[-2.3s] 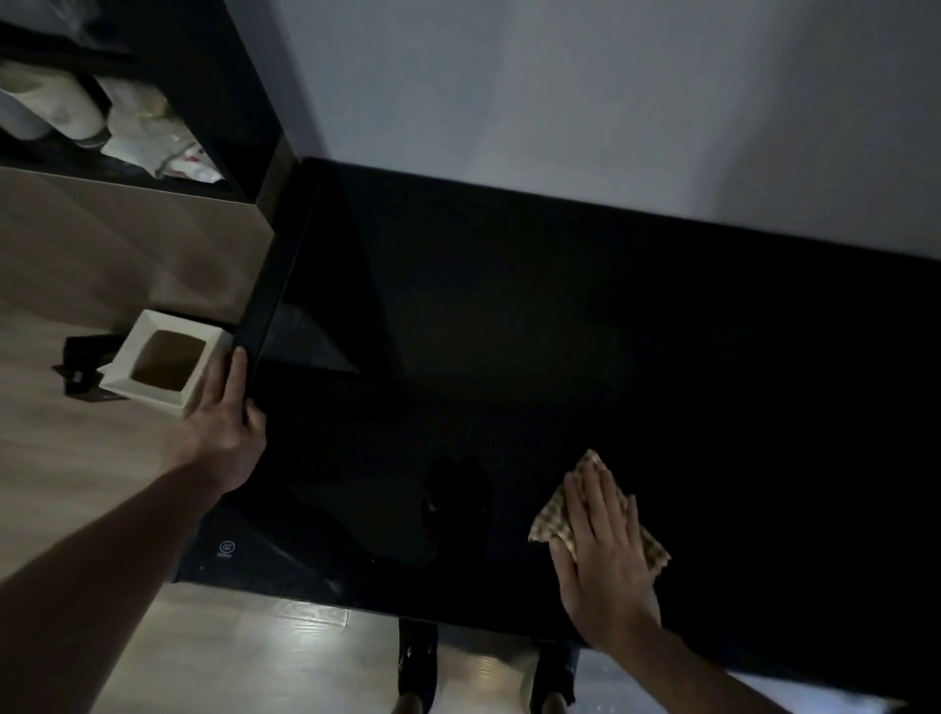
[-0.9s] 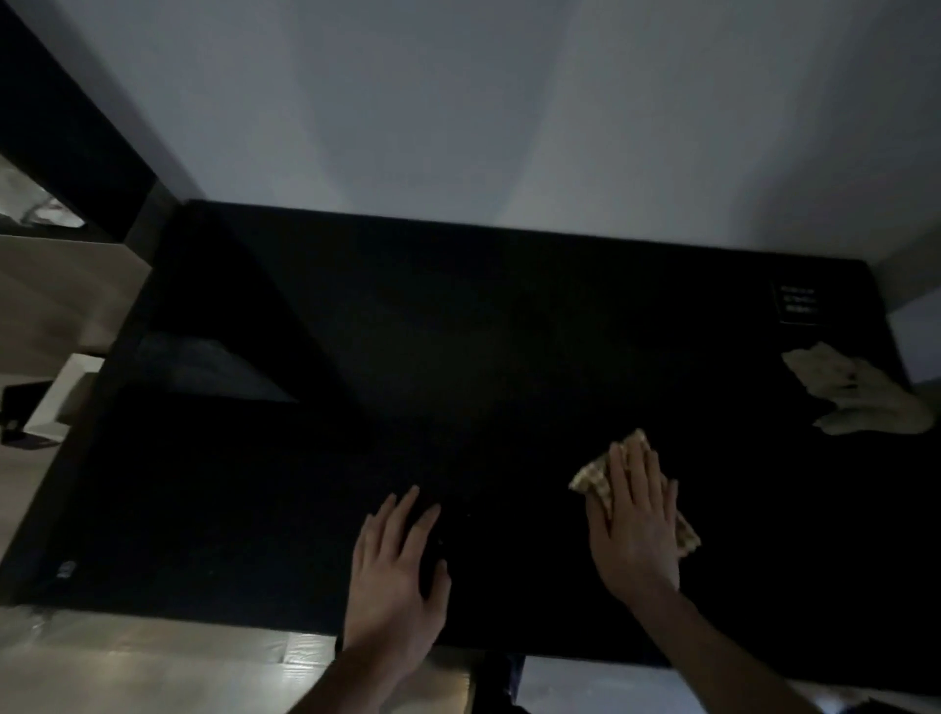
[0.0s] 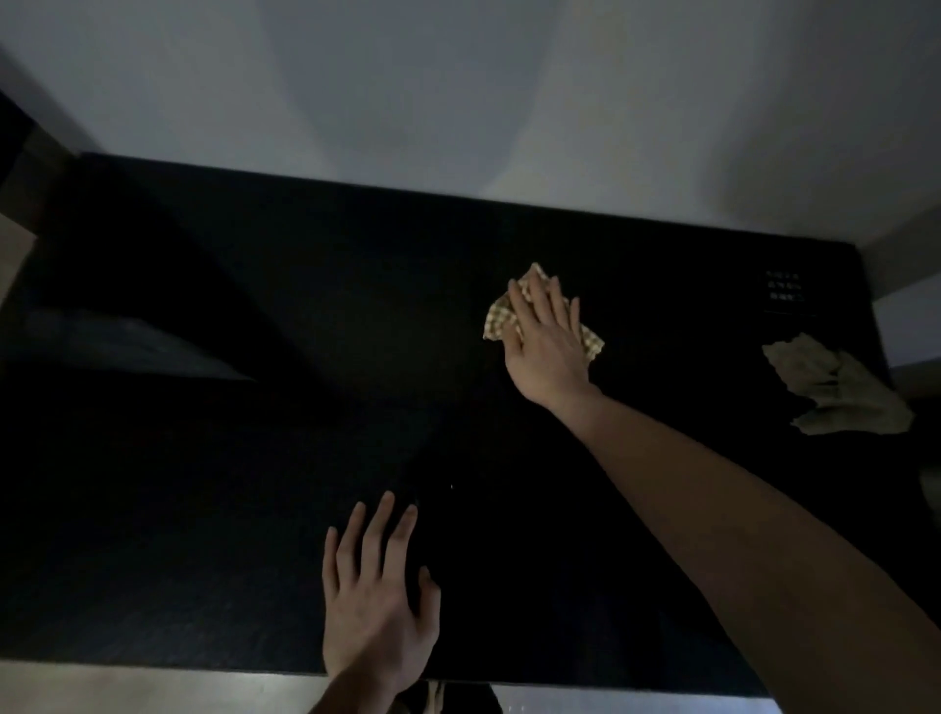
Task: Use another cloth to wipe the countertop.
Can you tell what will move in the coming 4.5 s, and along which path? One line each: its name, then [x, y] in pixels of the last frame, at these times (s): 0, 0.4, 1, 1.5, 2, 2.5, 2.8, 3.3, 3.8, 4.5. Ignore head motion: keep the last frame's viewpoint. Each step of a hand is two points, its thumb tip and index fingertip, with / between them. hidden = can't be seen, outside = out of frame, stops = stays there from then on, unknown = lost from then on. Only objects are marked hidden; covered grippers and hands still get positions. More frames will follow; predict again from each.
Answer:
yellow checkered cloth: [541, 317] [560, 534] [579, 256] [611, 499] [503, 285] [602, 556] [683, 416] [651, 575] [597, 349] [672, 477]
right hand: [510, 328]/[514, 286] [535, 568]/[518, 503] [550, 261]/[554, 225] [586, 534]/[574, 474] [476, 297]/[477, 258] [573, 591]/[550, 529] [654, 423]/[657, 374] [617, 601]/[605, 534] [564, 360]/[574, 314] [639, 491]/[633, 439]

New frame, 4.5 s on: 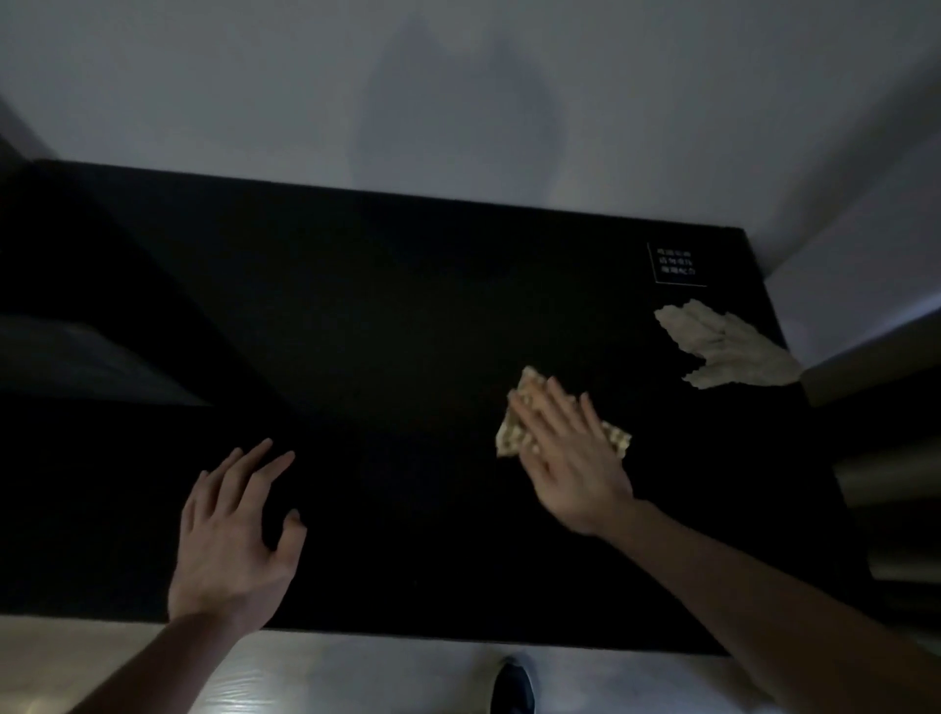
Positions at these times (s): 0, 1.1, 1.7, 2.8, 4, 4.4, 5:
yellow checkered cloth: [556, 423] [631, 468] [643, 402] [598, 292] [608, 547] [606, 558] [745, 391]
left hand: [297, 514]/[289, 457] [298, 516]/[290, 457] [297, 513]/[288, 457] [304, 513]/[295, 445] [355, 552]/[309, 468] [406, 578]/[370, 532] [707, 369]/[694, 367]
right hand: [525, 440]/[517, 387] [598, 478]/[601, 421] [608, 407]/[618, 361] [563, 290]/[584, 261] [623, 562]/[624, 484] [639, 580]/[658, 558] [786, 399]/[785, 385]

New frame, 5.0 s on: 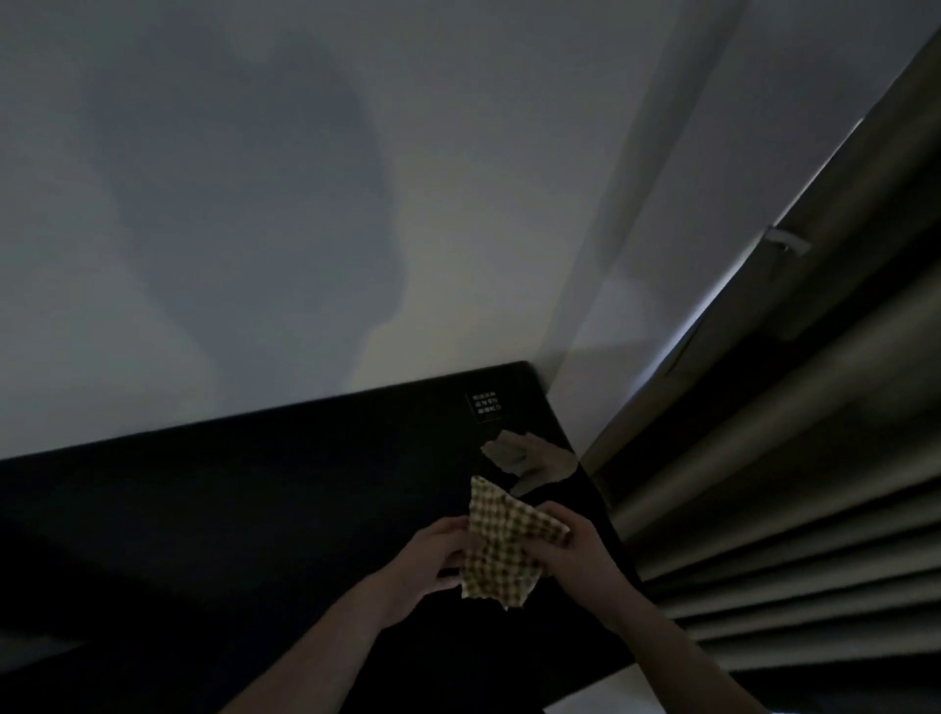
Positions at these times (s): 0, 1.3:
yellow checkered cloth: [506, 543] [508, 381]
left hand: [483, 539]/[484, 529] [510, 435]/[507, 410]
right hand: [523, 544]/[521, 536] [537, 432]/[528, 410]

